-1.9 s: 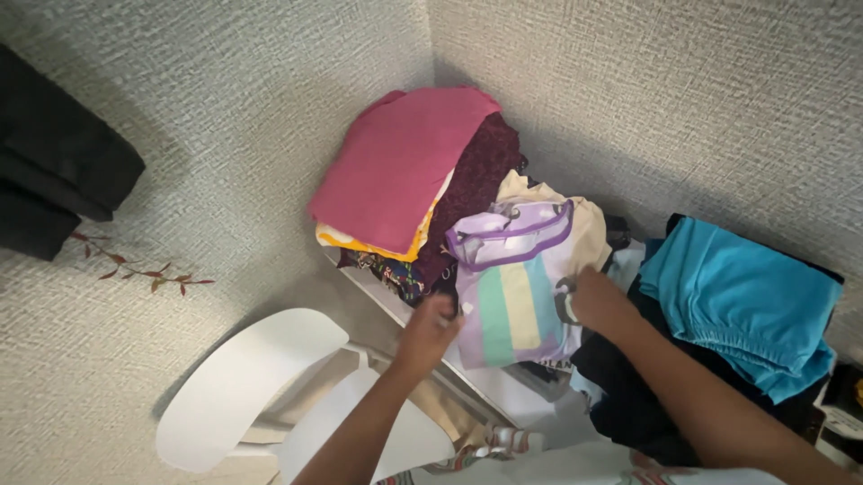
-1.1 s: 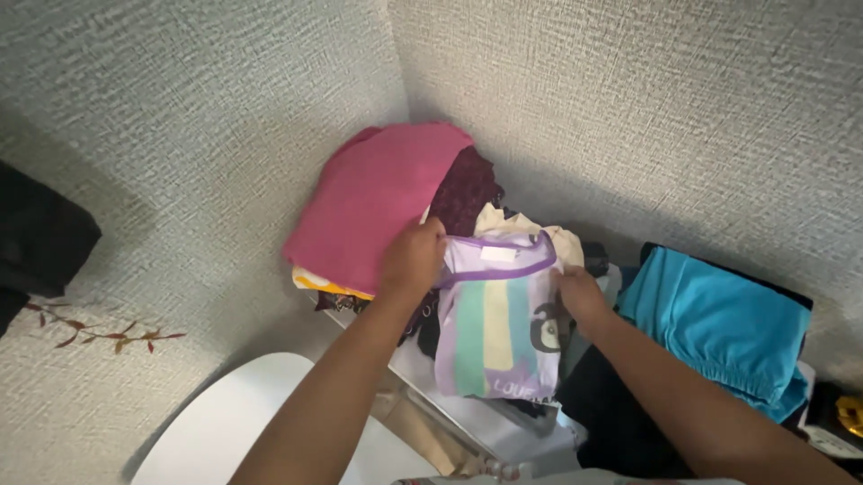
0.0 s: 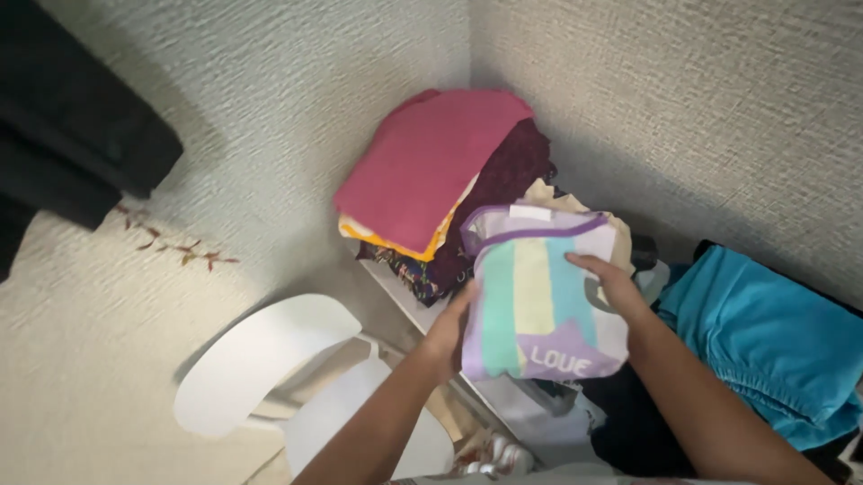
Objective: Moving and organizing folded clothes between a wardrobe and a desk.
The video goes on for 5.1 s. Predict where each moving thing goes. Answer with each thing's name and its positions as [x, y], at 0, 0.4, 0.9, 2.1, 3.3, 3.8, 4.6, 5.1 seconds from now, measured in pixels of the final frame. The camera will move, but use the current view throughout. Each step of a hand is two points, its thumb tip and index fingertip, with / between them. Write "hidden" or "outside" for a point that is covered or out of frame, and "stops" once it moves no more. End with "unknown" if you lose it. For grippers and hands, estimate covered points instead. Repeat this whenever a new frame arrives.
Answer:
lilac striped LOVE shirt: [542, 296] [469, 315] [366, 334] outside outside outside outside outside
left hand: [474, 284]/[503, 296] [402, 260]/[438, 262] [290, 296]/[325, 285] outside outside outside outside outside
right hand: [572, 256]/[554, 264] [497, 255]/[473, 261] [395, 269]/[382, 279] outside outside outside outside outside

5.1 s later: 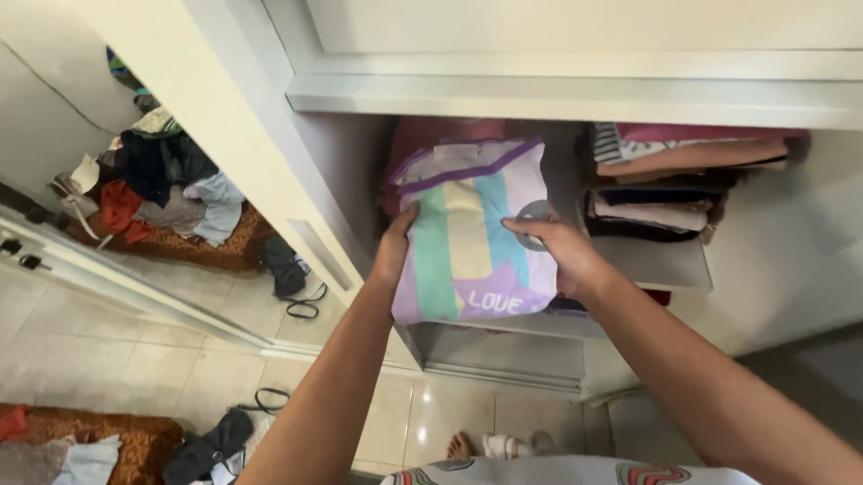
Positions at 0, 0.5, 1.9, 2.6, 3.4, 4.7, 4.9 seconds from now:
lilac striped LOVE shirt: [472, 232] [420, 18] [512, 74] [515, 84] [546, 48] stops
left hand: [415, 207]/[443, 213] [371, 213]/[400, 184] [442, 184]/[438, 190] [444, 181]/[435, 182] [433, 237]/[438, 237] [505, 173]/[496, 148] [509, 179]/[500, 141]
right hand: [510, 222]/[509, 210] [493, 155]/[487, 155] [526, 134]/[520, 131] [543, 152]/[533, 160] [530, 176]/[534, 148] [536, 191]/[516, 141] [544, 191]/[520, 142]

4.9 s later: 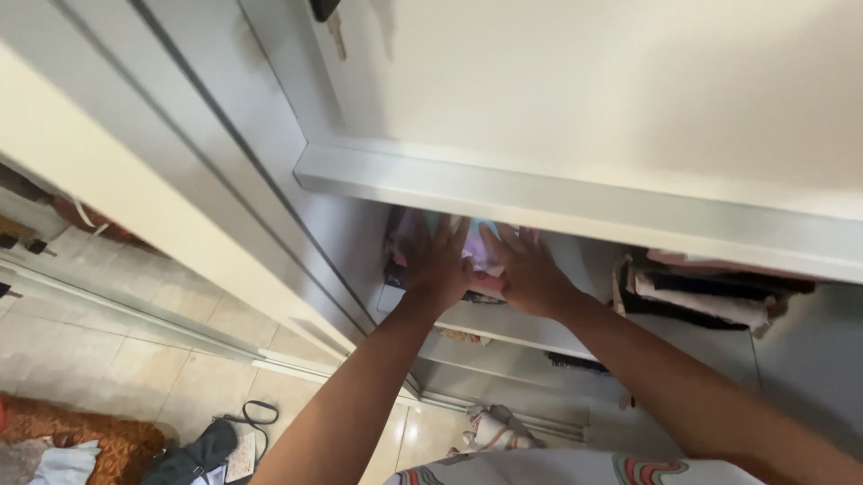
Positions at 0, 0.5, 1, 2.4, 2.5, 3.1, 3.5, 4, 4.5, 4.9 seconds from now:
left hand: [471, 264]/[464, 217] [466, 283]/[477, 226] [511, 330]/[515, 276] outside outside outside outside outside unknown
right hand: [509, 286]/[485, 226] [557, 326]/[540, 277] [610, 456]/[596, 406] outside outside outside outside unknown

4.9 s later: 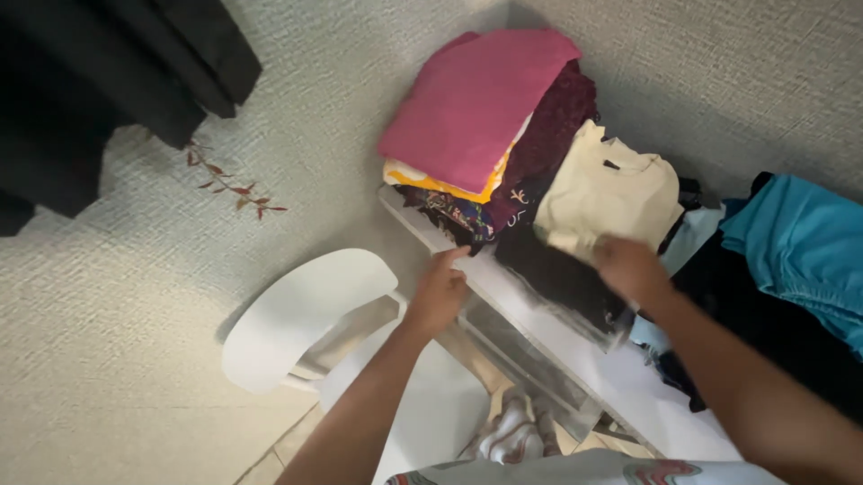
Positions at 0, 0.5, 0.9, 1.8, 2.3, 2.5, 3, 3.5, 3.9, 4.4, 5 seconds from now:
yellow floral garment: [445, 187] [445, 187] [445, 187] [419, 205] [443, 200] [389, 180] [441, 129] [432, 130] [375, 202] [362, 224] [395, 209]
pink folded garment with striped underside: [472, 105] [472, 105] [472, 105] [446, 132] [440, 114] [444, 118] [486, 85] [442, 77] [415, 121] [396, 136] [446, 109]
left hand: [459, 279]/[466, 249] [428, 238]/[411, 216] [403, 217]/[396, 219] [445, 210]/[424, 183] [423, 215]/[425, 209] [412, 175]/[421, 165] [423, 229]/[422, 222] [426, 211]/[431, 197] [395, 173]/[433, 161] [374, 187]/[411, 162] [353, 225]/[396, 185]
right hand: [600, 248]/[604, 244] [546, 308]/[540, 280] [557, 311]/[538, 283] [466, 192]/[459, 151] [471, 160]/[462, 122] [449, 196]/[456, 157] [501, 120]/[506, 110] [498, 113]/[500, 89] [457, 195]/[444, 150] [432, 239]/[432, 183] [481, 119]/[486, 111]

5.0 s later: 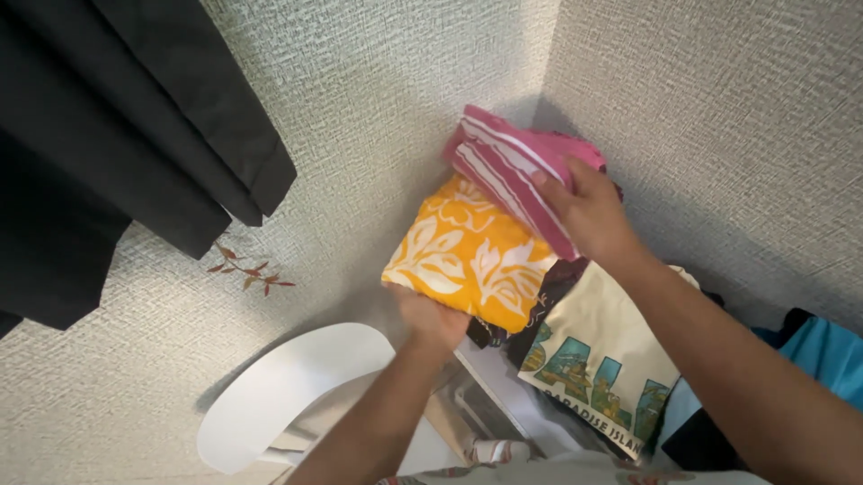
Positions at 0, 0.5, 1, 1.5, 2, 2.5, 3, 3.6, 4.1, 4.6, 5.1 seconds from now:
yellow floral garment: [472, 253] [473, 270] [425, 231] [391, 216] [477, 181] [541, 222] [525, 226] [521, 217] [514, 213] [483, 250] [493, 259]
pink folded garment with striped underside: [523, 168] [514, 186] [612, 137] [550, 194] [510, 167] stops
left hand: [392, 263]/[438, 230] [472, 264]/[482, 257] [384, 230]/[407, 209] [347, 200]/[377, 170] [410, 151]/[466, 127] [418, 229]/[432, 221] [534, 233]/[528, 226] [513, 202]/[522, 189] [446, 152]/[477, 154] [314, 153]/[351, 140] [330, 213]/[353, 218]
right hand: [536, 181]/[537, 173] [484, 244]/[486, 209] [703, 45]/[703, 42] [501, 239]/[506, 224] [489, 267]/[421, 287] [657, 147]/[623, 150] [611, 198]/[585, 200] [606, 197]/[584, 189] [601, 191]/[584, 192] [675, 186]/[645, 165] [637, 236]/[649, 229]

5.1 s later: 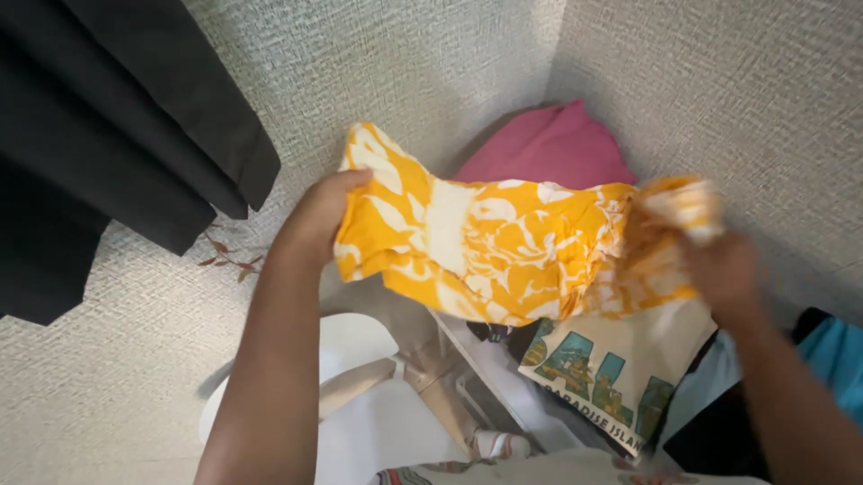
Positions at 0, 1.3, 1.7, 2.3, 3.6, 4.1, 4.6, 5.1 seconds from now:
yellow floral garment: [519, 242] [534, 249] [626, 259] [536, 242] [635, 244] [612, 248] [623, 250] [584, 251]
left hand: [368, 172]/[389, 182] [363, 177]/[389, 184] [443, 209]/[439, 193] [470, 215]/[498, 221] [562, 358]/[575, 316] [596, 323]/[595, 310] [497, 233]/[451, 205] [464, 159]/[470, 171]
right hand: [674, 241]/[689, 236] [723, 251]/[720, 227] [806, 207]/[811, 179] [527, 263]/[512, 235] [836, 265]/[798, 229] [698, 334]/[736, 294] [770, 313]/[767, 314] [708, 307]/[708, 321]

